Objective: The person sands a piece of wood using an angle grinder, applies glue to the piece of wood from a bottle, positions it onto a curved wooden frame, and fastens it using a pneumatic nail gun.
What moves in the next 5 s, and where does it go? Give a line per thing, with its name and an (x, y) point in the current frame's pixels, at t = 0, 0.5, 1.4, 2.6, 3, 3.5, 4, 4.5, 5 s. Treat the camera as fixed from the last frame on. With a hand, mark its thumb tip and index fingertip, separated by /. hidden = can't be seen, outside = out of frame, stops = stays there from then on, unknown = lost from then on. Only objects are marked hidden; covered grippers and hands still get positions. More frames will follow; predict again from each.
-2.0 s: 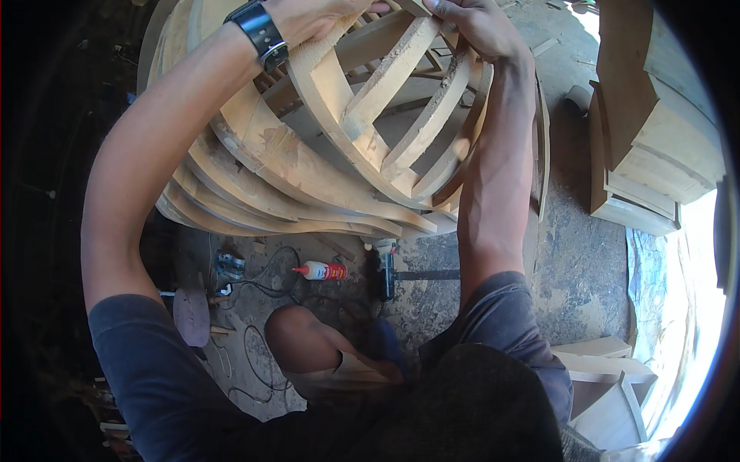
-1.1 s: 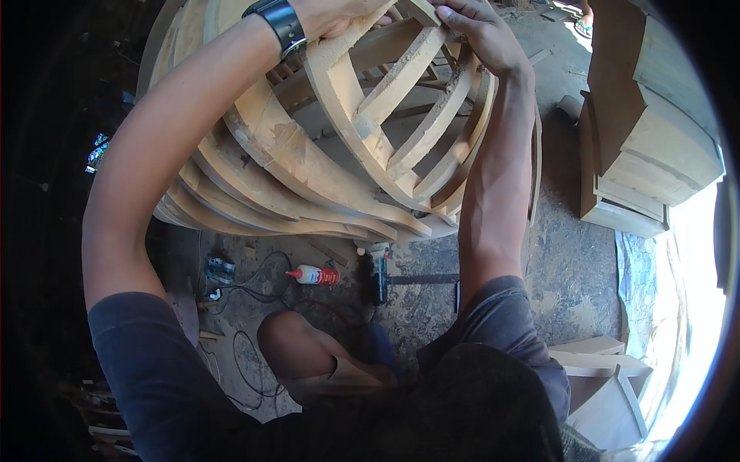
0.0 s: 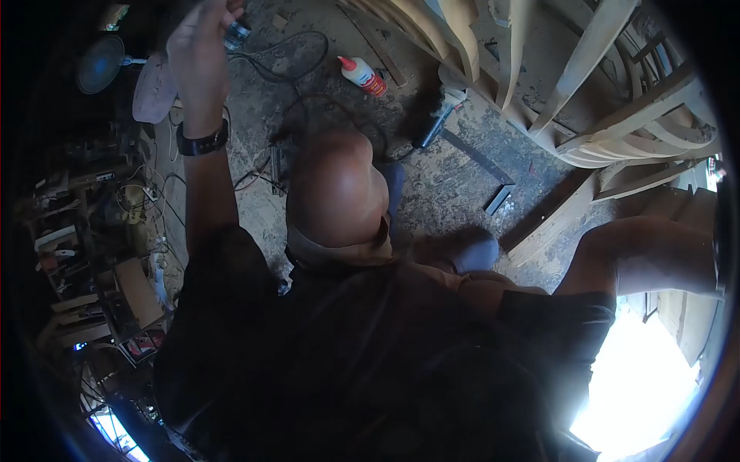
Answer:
white glue bottle with red nozzle and label: (363, 76) (363, 76) hidden (612, 327) (593, 346) (539, 325) (646, 354) hidden (666, 376)
left hand: (209, 1)/(225, 16) (366, 92)/(337, 77) (379, 94)/(372, 71) (604, 425)/(623, 271) (588, 438)/(602, 289) (543, 425)/(524, 264) (634, 430)/(670, 280) unknown

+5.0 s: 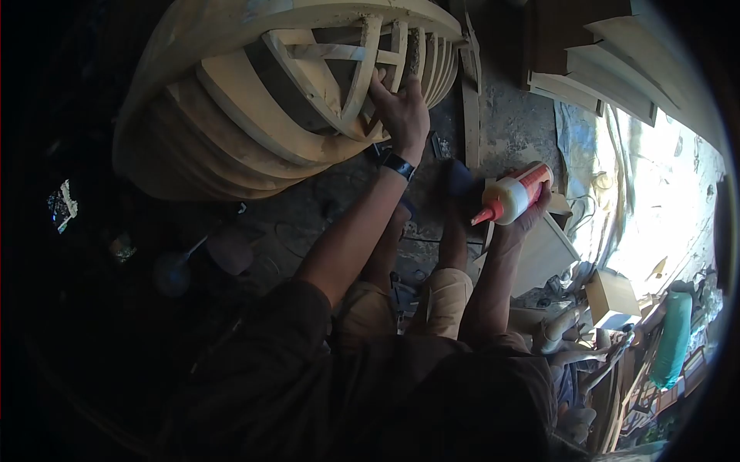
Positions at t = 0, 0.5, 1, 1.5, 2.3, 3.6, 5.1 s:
white glue bottle with red nozzle and label: (515, 194) (568, 193) (609, 140) (567, 115) (532, 112) (511, 107) (531, 98)
small wooden block: (388, 58) (448, 112) (451, 149) (440, 156) (431, 160) (435, 150) (426, 153)
left hand: (412, 76)/(376, 66) (463, 123)/(455, 110) (481, 158)/(468, 137) (464, 168)/(455, 152) (460, 174)/(447, 149) (455, 167)/(443, 143) (451, 163)/(438, 154)
right hand: (550, 185)/(533, 170) (622, 237)/(602, 169) unknown

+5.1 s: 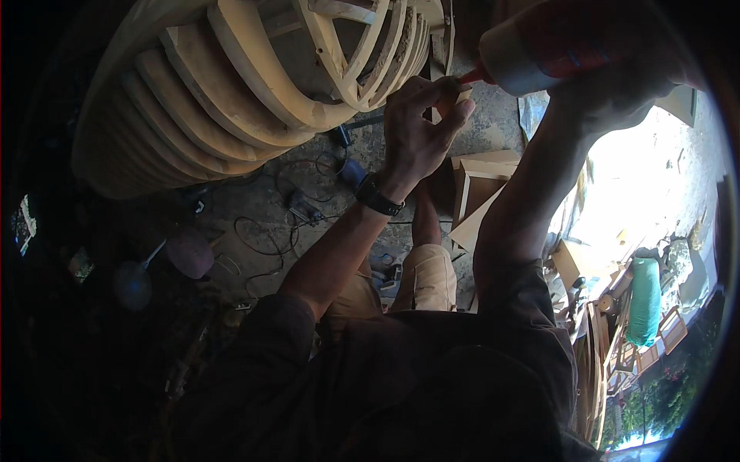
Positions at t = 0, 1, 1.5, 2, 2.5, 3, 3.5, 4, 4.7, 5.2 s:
white glue bottle with red nozzle and label: (567, 44) (510, 93) (498, 103) (489, 109) (480, 116) (473, 122) (473, 122) (491, 127) (496, 127) (497, 130)
small wooden block: (453, 95) (419, 109) (428, 111) (429, 113) (440, 120) (443, 131) (434, 126) (420, 134) (422, 127) (413, 129)
left hand: (474, 105)/(460, 98) (469, 115)/(453, 89) (472, 120)/(456, 104) (466, 125)/(447, 105) (465, 140)/(461, 115) (453, 142)/(453, 134) (456, 140)/(457, 129) (458, 153)/(450, 131) (457, 148)/(433, 131) (449, 133)/(426, 122)

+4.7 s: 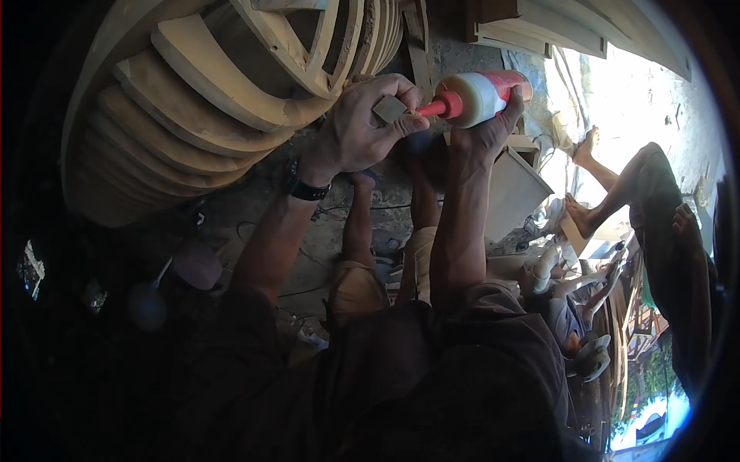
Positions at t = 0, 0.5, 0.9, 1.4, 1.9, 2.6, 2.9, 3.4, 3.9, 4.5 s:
white glue bottle with red nozzle and label: (479, 97) (480, 100) (487, 104) (485, 102) (483, 100) (496, 100) (529, 105) (515, 83) (449, 78) (362, 137)
small wooden block: (390, 110) (380, 113) (378, 121) (377, 116) (394, 111) (401, 77) (395, 67) (385, 88) (403, 80) (356, 101)
left hand: (432, 127)/(403, 112) (420, 111)/(393, 103) (411, 100)/(390, 92) (412, 92)/(389, 87) (419, 83)/(410, 80) (434, 76)/(420, 62) (413, 77)/(415, 53) (394, 106)/(392, 78) (397, 87)/(408, 69) (357, 110)/(354, 91)
right hand: (522, 93)/(495, 75) (527, 104)/(503, 80) (540, 121)/(514, 90) unknown

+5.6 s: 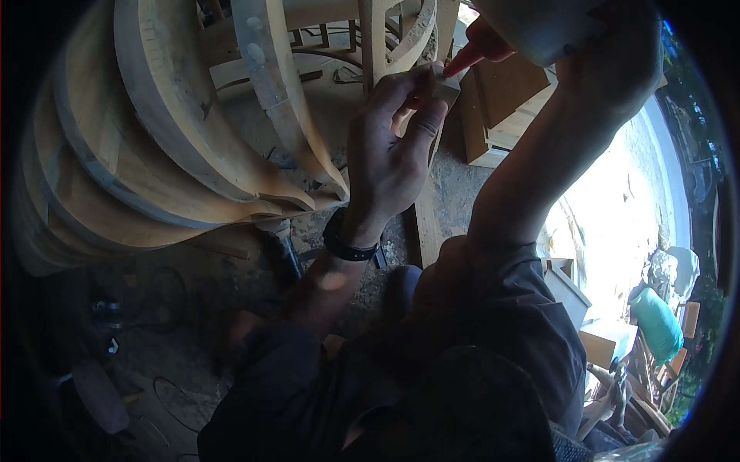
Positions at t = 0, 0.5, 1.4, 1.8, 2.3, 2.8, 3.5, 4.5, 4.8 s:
white glue bottle with red nozzle and label: (543, 23) (551, 27) (550, 24) (551, 25) (555, 29) (554, 27) (568, 16) (570, 15) (598, 18)
small wooden block: (443, 88) (453, 86) (455, 88) (454, 87) (454, 86) (450, 84) (444, 79) (435, 76) (425, 68)
left hand: (442, 103)/(438, 69) (450, 104)/(445, 72) (451, 105)/(446, 71) (447, 104)/(443, 72) (451, 99)/(448, 69) (447, 99)/(443, 66) (448, 101)/(441, 66) (439, 94)/(429, 63) (403, 81)/(423, 66)

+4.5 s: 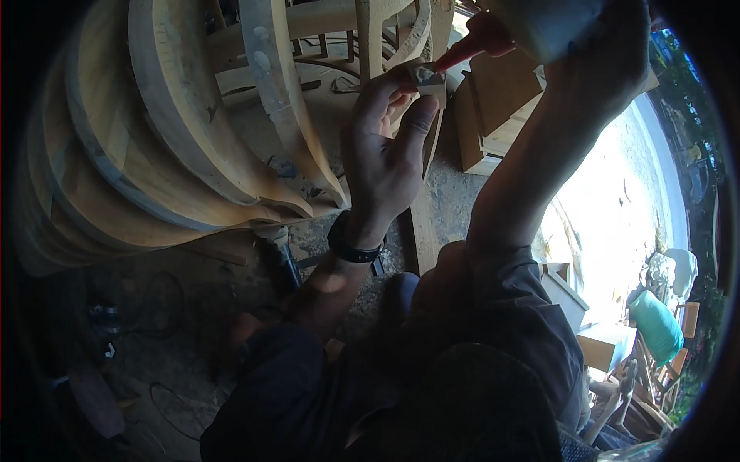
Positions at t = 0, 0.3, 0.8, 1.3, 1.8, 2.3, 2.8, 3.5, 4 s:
white glue bottle with red nozzle and label: (553, 21) (579, 21) (587, 28) (580, 28) (580, 30) (610, 39) (573, 34) (571, 36) (637, 50)
small wooden block: (428, 83) (419, 76) (416, 74) (415, 73) (412, 73) (411, 73) (413, 73) (408, 72) (367, 59)
left hand: (432, 100)/(423, 71) (397, 88)/(417, 75) (394, 84)/(424, 75) (380, 90)/(421, 71) (386, 85)/(418, 74) (368, 92)/(411, 74) (380, 84)/(423, 70) (370, 88)/(418, 69) (317, 93)/(366, 57)

